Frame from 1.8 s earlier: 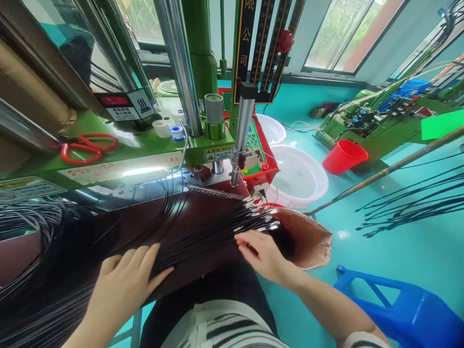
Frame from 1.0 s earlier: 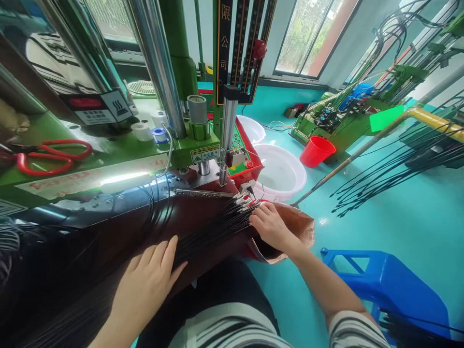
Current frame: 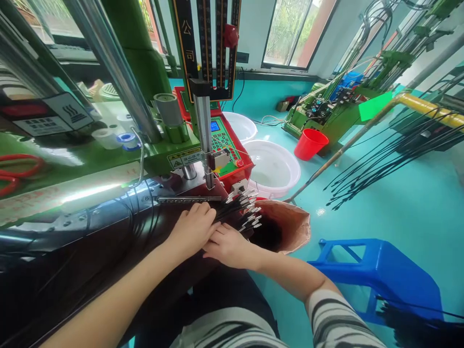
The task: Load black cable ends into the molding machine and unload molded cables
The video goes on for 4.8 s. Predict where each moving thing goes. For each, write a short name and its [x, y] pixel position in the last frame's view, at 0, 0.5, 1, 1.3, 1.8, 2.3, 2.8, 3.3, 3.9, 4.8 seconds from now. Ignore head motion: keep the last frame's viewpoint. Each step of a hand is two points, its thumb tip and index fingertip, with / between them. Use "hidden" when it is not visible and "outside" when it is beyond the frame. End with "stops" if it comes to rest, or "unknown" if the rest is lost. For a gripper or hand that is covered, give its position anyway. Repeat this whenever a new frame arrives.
large bundle of black cables with metal plugs: [218, 217] [207, 237] [206, 231] [205, 233] [195, 223] [197, 224] [196, 225] [198, 225] [208, 237] [169, 272]
left hand: [217, 220]/[211, 221] [196, 248]/[196, 232] [190, 237]/[191, 228] [198, 244]/[195, 228] [191, 235]/[191, 223] [193, 234]/[190, 232] [195, 236]/[191, 232] [194, 242]/[191, 235] [199, 249]/[201, 240] [153, 237]/[145, 210]
right hand: [203, 256]/[205, 246] [252, 204]/[247, 200] [239, 234]/[240, 236] [242, 221]/[243, 224] [246, 222]/[238, 219] [234, 227]/[230, 230] [231, 214]/[227, 212] [228, 216]/[225, 217] [245, 220]/[246, 229] [208, 231]/[193, 213]

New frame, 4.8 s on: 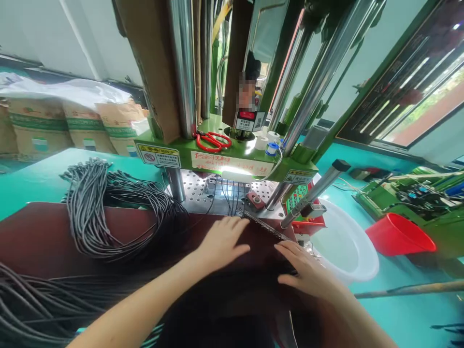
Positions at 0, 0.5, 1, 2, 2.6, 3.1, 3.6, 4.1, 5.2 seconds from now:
small bunch of molded black cables: [231, 203] [231, 203] [231, 203] [231, 203] [223, 206] [229, 214] [218, 237] [206, 271] [134, 182]
slotted metal fixture bar: [264, 226] hidden hidden [264, 225] [252, 215] stops
slotted metal fixture bar: hidden hidden hidden hidden hidden [220, 185] [208, 198] [210, 204] [226, 224]
left hand: [246, 244]/[247, 221] [213, 207]/[212, 211] [212, 208]/[211, 210] [219, 204]/[219, 206] [217, 200]/[218, 202] [233, 212]/[243, 209] [230, 225]/[228, 239] [219, 267]/[211, 288] [138, 162]/[139, 168]

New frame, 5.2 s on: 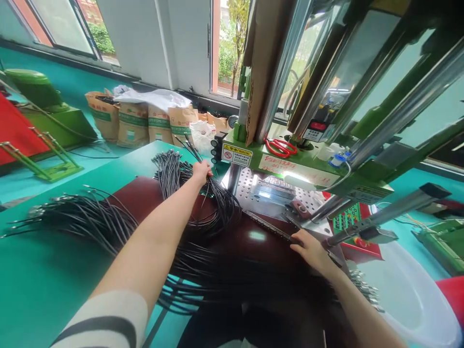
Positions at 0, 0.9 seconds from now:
small bunch of molded black cables: [205, 174] [166, 167]
slotted metal fixture bar: [270, 227] [278, 232]
left hand: [208, 158]/[209, 163] [170, 154]/[172, 165]
right hand: [293, 244]/[292, 241] [218, 202]/[227, 192]

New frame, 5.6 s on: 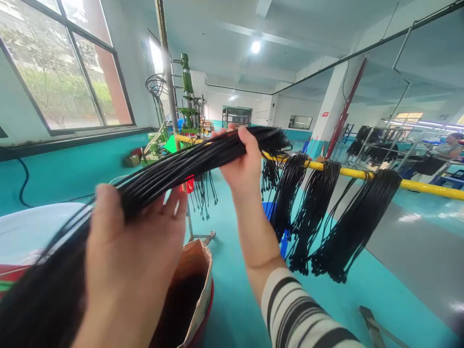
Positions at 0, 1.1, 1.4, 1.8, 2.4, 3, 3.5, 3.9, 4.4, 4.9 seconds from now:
large bundle of molded black cables: [199, 159] [233, 163] [237, 163] [144, 228] hidden hidden hidden hidden hidden hidden
left hand: [103, 184]/[141, 179] [205, 320]/[199, 331] outside unknown

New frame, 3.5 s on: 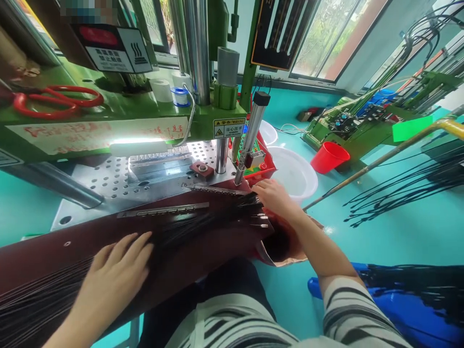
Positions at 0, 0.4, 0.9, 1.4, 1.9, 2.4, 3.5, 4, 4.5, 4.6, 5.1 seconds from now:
large bundle of black cables with metal plugs: [185, 230] [187, 225] [194, 226] [194, 227] [187, 237] [194, 229] [206, 226] [208, 218] [142, 262] stops
small bunch of black cables with metal plugs: hidden hidden hidden hidden hidden hidden hidden hidden [231, 228] [215, 233] [206, 249]
left hand: [141, 260]/[152, 247] [157, 239]/[161, 229] [170, 245]/[161, 241] [175, 255]/[168, 254] [168, 267]/[182, 263] [190, 255]/[189, 245] [188, 233]/[190, 226] [165, 227]/[173, 225] [195, 321]/[204, 293] [215, 307]/[222, 270] [208, 236]/[220, 244]
right hand: [257, 194]/[253, 194] [244, 224]/[240, 220] [253, 216]/[255, 219] [260, 204]/[258, 206] [232, 234]/[226, 232] [237, 221]/[231, 206] [223, 266]/[208, 272] [210, 240]/[200, 230] [223, 222]/[208, 228] [203, 246]/[188, 254] [168, 208]/[153, 219]

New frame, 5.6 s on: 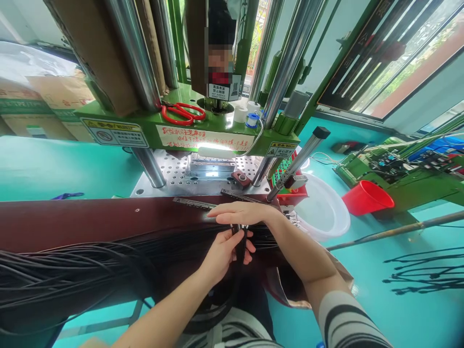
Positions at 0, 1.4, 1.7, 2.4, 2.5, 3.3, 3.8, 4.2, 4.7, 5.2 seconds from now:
slotted metal fixture bar: [199, 204] [199, 204] [199, 204] [220, 206] [224, 203] [238, 193] [241, 194] [233, 194] [232, 194] [228, 197]
small bunch of black cables with metal plugs: [239, 249] hidden hidden [218, 243] [219, 241] [230, 239] [222, 227] [227, 232] [223, 228] [221, 230]
right hand: [216, 222]/[206, 221] [305, 211]/[305, 213] [282, 216]/[280, 212] [241, 221]/[235, 219] [243, 221]/[234, 215] [249, 213]/[241, 205] [251, 211]/[245, 201] [247, 215]/[240, 204] [248, 213]/[241, 204] [244, 217]/[239, 206]

